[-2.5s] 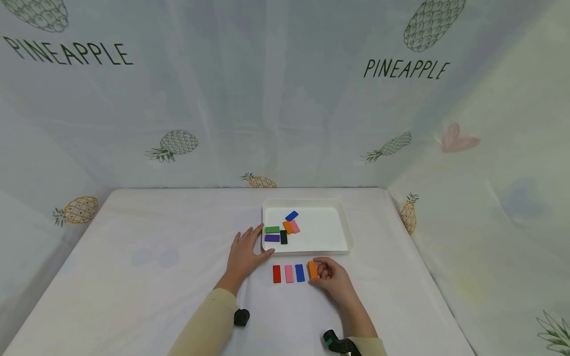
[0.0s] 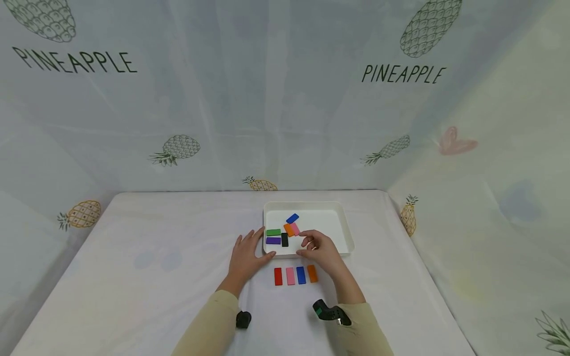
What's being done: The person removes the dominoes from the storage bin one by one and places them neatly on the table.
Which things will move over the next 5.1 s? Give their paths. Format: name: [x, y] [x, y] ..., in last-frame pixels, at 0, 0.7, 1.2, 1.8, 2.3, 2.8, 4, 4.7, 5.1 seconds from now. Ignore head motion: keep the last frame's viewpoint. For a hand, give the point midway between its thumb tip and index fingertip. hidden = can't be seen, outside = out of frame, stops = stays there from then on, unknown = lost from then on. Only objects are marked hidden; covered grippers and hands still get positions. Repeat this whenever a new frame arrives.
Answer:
black domino: [285, 239] [285, 239] [284, 240] [284, 241] [283, 241] [284, 237] [299, 243] [316, 262] [323, 268]
right hand: [301, 246] [286, 244] [285, 243] [285, 244] [284, 244] [285, 240] [301, 245] [319, 266] [326, 272]

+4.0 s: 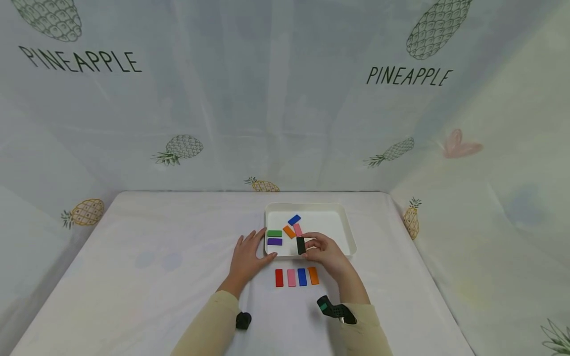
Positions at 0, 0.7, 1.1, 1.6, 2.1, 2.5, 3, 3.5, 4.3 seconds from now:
black domino: [301, 245] [318, 265] [325, 270] [325, 274] stops
right hand: [303, 247] [321, 268] [328, 274] [328, 278] [327, 278] [327, 278] [326, 279] [326, 277] [306, 250]

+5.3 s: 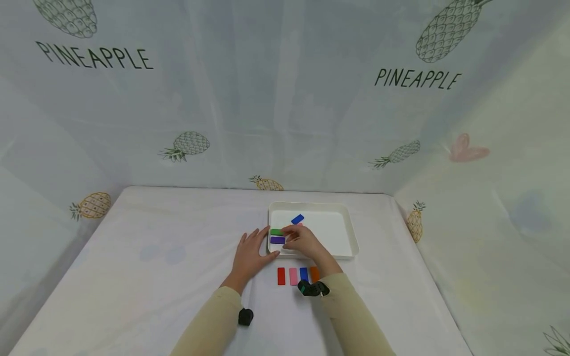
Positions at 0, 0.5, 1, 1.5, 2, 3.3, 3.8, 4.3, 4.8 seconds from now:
purple domino: [278, 240] [277, 240] [278, 241] [284, 235] [292, 233] [296, 271] [291, 285] [287, 293] [285, 295]
right hand: [282, 242] [278, 242] [279, 243] [284, 238] [292, 235] [296, 274] [293, 287] [289, 294] [284, 301]

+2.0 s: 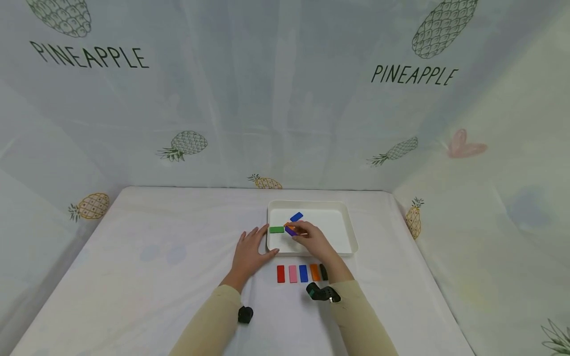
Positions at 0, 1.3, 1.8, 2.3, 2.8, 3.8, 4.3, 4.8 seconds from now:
purple domino: [290, 231] [295, 269] [290, 283] [286, 291] [284, 293] [281, 297] stops
right hand: [291, 234] [295, 272] [292, 285] [288, 292] [283, 299] [281, 303] [282, 302] [288, 292]

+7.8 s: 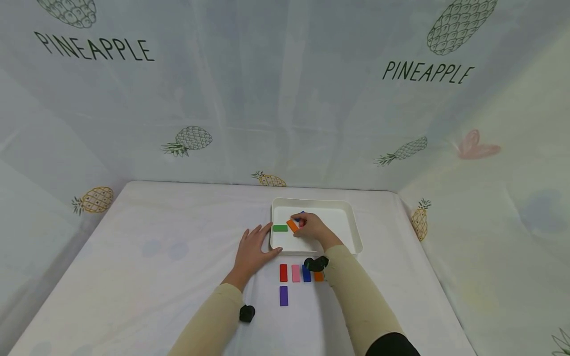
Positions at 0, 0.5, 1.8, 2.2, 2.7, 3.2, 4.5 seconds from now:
orange domino: [293, 225] [293, 227] [297, 240] [300, 249] [299, 271] [301, 287] [298, 293]
right hand: [293, 228] [293, 230] [298, 242] [301, 253] [300, 274] [300, 292] [297, 300]

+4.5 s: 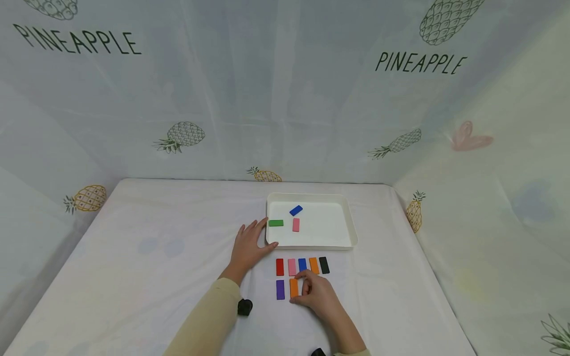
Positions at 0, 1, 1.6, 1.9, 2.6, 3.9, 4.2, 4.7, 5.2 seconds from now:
right hand: [293, 294] [293, 296] [297, 284] [303, 254] [300, 231] [298, 227] [298, 229] [297, 232] [300, 224]

